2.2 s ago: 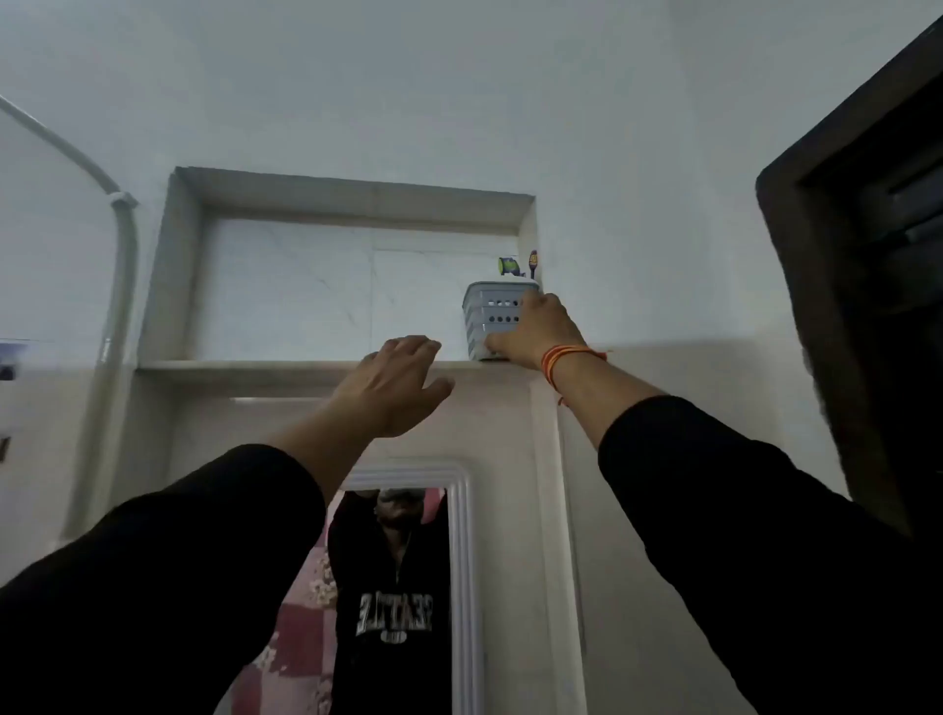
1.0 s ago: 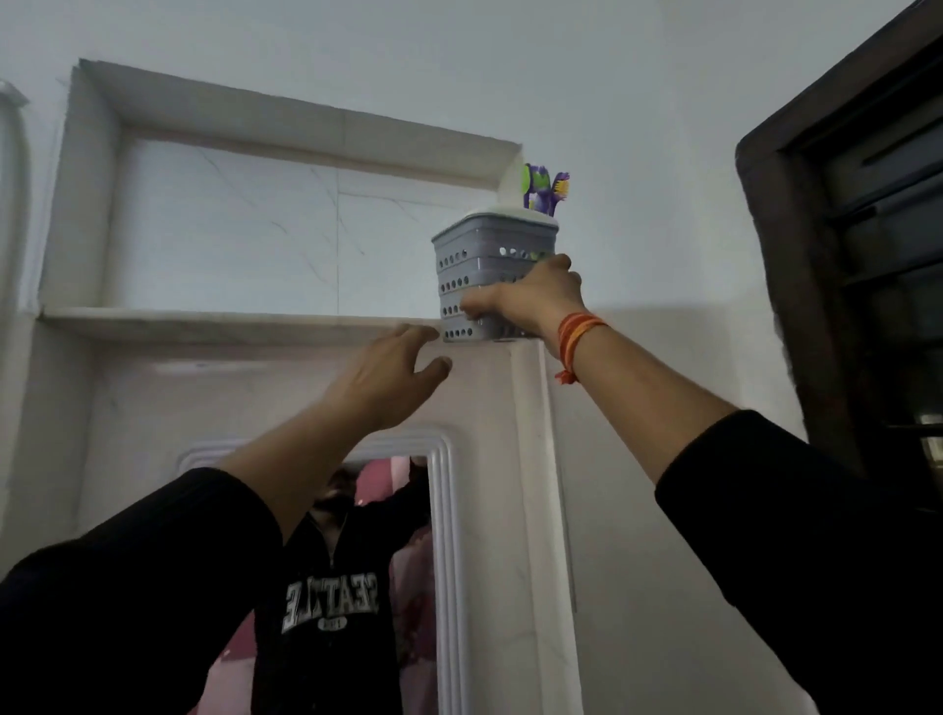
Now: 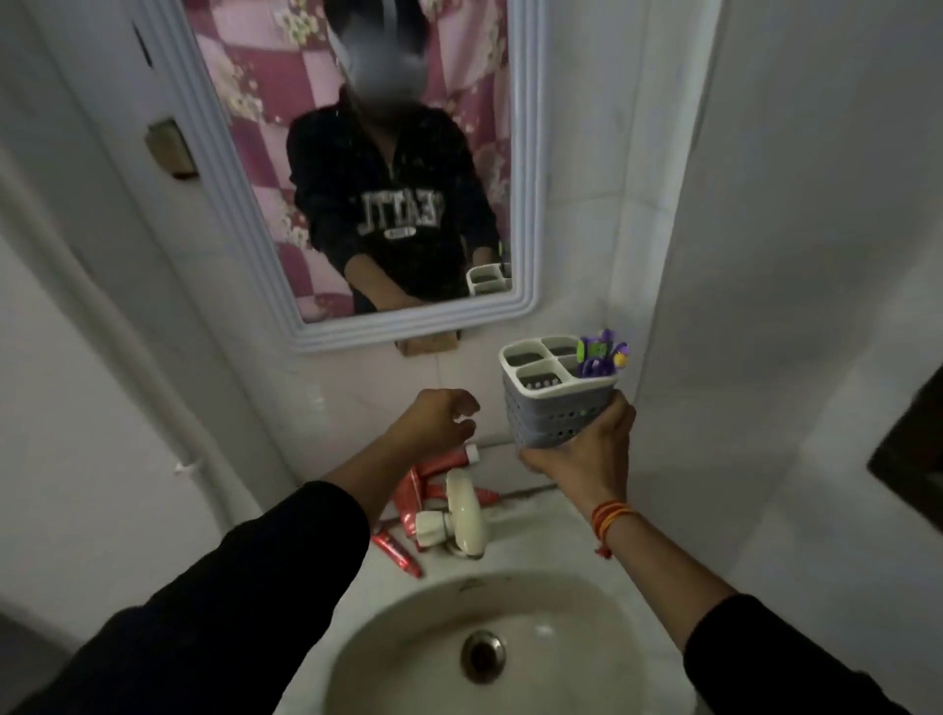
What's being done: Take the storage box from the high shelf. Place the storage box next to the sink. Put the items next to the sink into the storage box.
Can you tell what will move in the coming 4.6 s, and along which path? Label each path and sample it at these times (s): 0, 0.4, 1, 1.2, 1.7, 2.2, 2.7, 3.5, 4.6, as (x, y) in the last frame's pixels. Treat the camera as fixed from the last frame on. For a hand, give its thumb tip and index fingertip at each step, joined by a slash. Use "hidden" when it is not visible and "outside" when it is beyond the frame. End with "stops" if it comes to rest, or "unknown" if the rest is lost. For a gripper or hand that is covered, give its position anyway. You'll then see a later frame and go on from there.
gray perforated storage box with toothbrushes: (558, 392) (550, 480) (552, 502) (551, 500) (551, 515) (547, 503) stops
small red toothpaste tube: (480, 497) (480, 497) (484, 461) (502, 427) (529, 451) (554, 473) (554, 470) hidden (523, 481)
red toothpaste tube with white cap: (445, 461) (445, 461) (445, 461) (445, 461) (445, 461) (444, 447) (505, 427) (569, 448) (559, 467)
left hand: (468, 429)/(473, 414) (460, 479)/(470, 465) (474, 473)/(480, 456) (503, 430)/(504, 414) (555, 459)/(544, 467) (460, 457)/(457, 451) (502, 443)/(505, 418) (577, 451)/(561, 426) (436, 457)/(429, 451)
right hand: (517, 453)/(595, 394) (516, 549)/(584, 483) (510, 555)/(572, 514) (512, 544)/(574, 505) (516, 559)/(563, 518) (520, 564)/(554, 521) (521, 555)/(554, 513) (527, 544)/(563, 503) (526, 566)/(566, 499)

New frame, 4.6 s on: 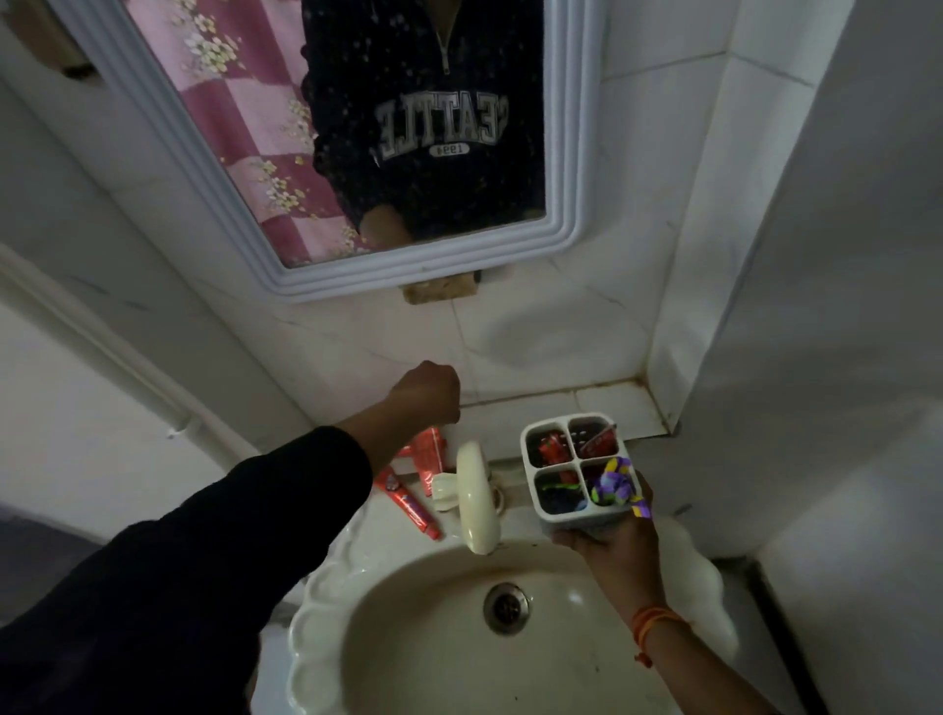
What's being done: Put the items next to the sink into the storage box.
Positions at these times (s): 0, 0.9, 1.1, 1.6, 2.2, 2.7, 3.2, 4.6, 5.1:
wide red toothpaste tube: (427, 453) (460, 396) (480, 363) (537, 445) stops
small red toothpaste tube: hidden (423, 446) (423, 446) (423, 446) (423, 446) (428, 446) (457, 425) hidden hidden
small red toothpaste tube: (408, 504) (408, 504) (408, 504) (408, 504) (408, 504) (408, 504) (408, 504) (408, 504) (410, 446)
left hand: (453, 420)/(447, 412) (468, 391)/(471, 386) (492, 351)/(485, 348) (539, 441)/(541, 427) (524, 449)/(536, 422) (424, 444)/(422, 429) (470, 432)/(461, 403) (414, 481)/(403, 483) (426, 430)/(423, 448)

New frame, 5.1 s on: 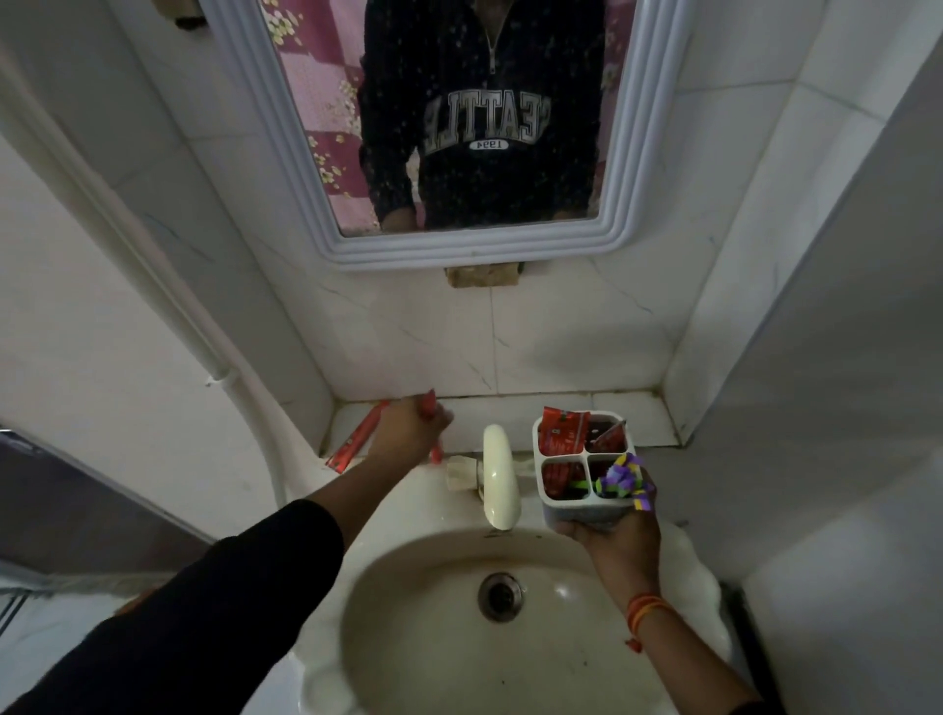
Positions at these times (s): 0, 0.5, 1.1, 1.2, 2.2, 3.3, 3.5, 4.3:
gray perforated storage box with toothbrushes: (585, 467) (585, 469) (584, 468) (581, 466) (596, 471) (587, 471) (583, 468) (638, 390)
red toothpaste tube with white cap: (607, 435) (606, 435) (606, 438) (604, 436) (622, 442) (610, 438) (607, 438) (657, 362)
wide red toothpaste tube: (561, 433) (568, 433) (560, 432) (560, 431) (581, 434) (578, 434) (560, 434) (611, 356)
small red toothpaste tube: (432, 425) (571, 456) (563, 484) (561, 484) (567, 486) (569, 489) (569, 488) (623, 402)
slim red toothpaste tube: (357, 438) (357, 438) (357, 438) (357, 438) (366, 419) hidden hidden hidden
left hand: (449, 411)/(444, 429) (576, 423)/(576, 413) (528, 415)/(530, 410) (486, 409)/(487, 407) (420, 414)/(405, 419) (569, 448)/(571, 442) (536, 409)/(530, 415) (610, 338)/(619, 353)
right hand: (551, 532)/(602, 468) (556, 527)/(602, 475) (555, 531)/(600, 470) (550, 533)/(600, 468) (559, 538)/(592, 501) (563, 533)/(606, 471) (577, 526)/(605, 475) (622, 439)/(652, 400)

